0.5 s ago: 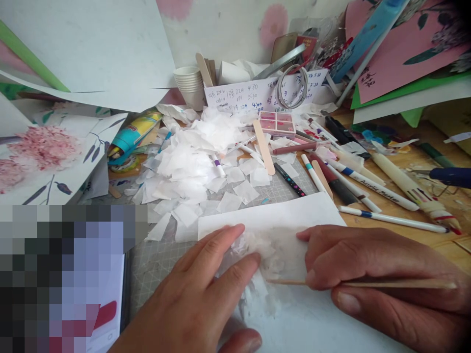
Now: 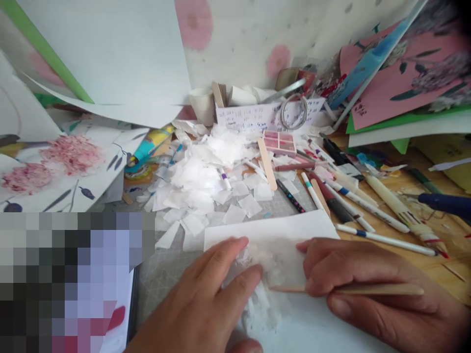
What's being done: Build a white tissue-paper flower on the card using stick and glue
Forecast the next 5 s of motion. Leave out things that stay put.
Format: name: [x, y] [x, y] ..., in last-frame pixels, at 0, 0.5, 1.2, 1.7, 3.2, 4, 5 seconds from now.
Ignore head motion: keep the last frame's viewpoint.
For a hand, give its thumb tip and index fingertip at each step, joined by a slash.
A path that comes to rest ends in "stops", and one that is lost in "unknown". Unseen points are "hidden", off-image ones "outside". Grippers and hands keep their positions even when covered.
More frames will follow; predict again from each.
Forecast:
wooden craft stick: [346, 289] [309, 169] [318, 332] [385, 247] [311, 279] [326, 300] outside
right hand: [332, 314]/[316, 300] [295, 191]/[294, 208] [291, 288]/[287, 287] [361, 245]/[323, 262] [288, 281]/[284, 296] [313, 304]/[301, 306] outside

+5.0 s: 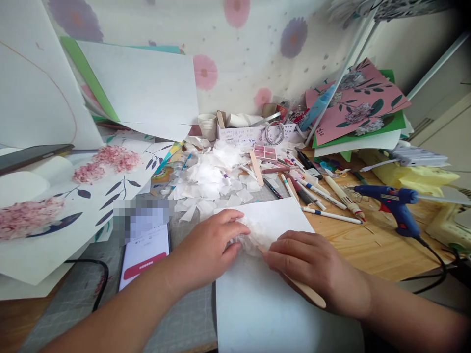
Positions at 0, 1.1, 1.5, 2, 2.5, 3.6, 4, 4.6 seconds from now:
wooden craft stick: [291, 277] [307, 302] [293, 294] [297, 291] [283, 293] [295, 279] [310, 288] [299, 280]
left hand: [234, 241]/[252, 234] [244, 249]/[252, 232] stops
right hand: [285, 270]/[263, 265] [288, 292]/[272, 282] [284, 285]/[266, 274] [282, 281]/[268, 274] [273, 280]/[260, 272] [289, 279]/[268, 264] [292, 277]/[279, 270] [291, 276]/[274, 266]

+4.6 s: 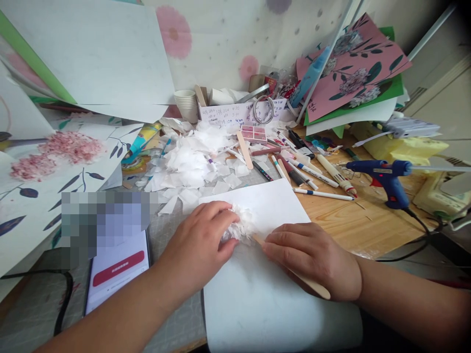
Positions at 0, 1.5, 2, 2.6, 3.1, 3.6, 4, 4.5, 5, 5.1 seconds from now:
wooden craft stick: [291, 268] [286, 257] [351, 261] [317, 271] [291, 260] [288, 260] [303, 259] [288, 254] [304, 255] [357, 243]
left hand: [230, 236]/[238, 223] [209, 221]/[231, 210] [237, 242]/[246, 213] [230, 277]/[248, 255] [229, 275]/[246, 250] [230, 273]/[247, 246] [228, 273]/[248, 246] unknown
right hand: [282, 265]/[264, 255] [276, 254]/[257, 245] [340, 259]/[315, 250] [305, 259]/[294, 260] [277, 252]/[273, 254] [278, 254]/[274, 259] [293, 253]/[287, 255] [281, 251]/[275, 257] [296, 246]/[291, 251] [342, 230]/[331, 233]

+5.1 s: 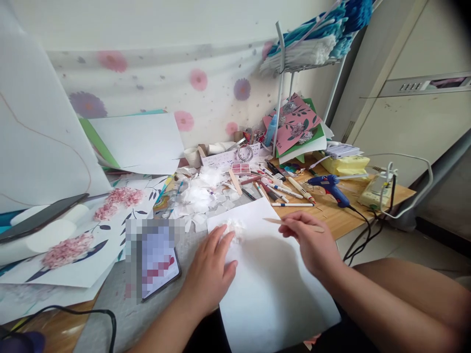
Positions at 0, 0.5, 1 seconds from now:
wooden craft stick: [294, 225] [310, 241] [299, 232]
left hand: [229, 259]/[235, 234] [247, 239]/[244, 220] [212, 299]/[222, 283]
right hand: [284, 219]/[282, 223] [299, 242]/[287, 236] [291, 243]/[283, 231]

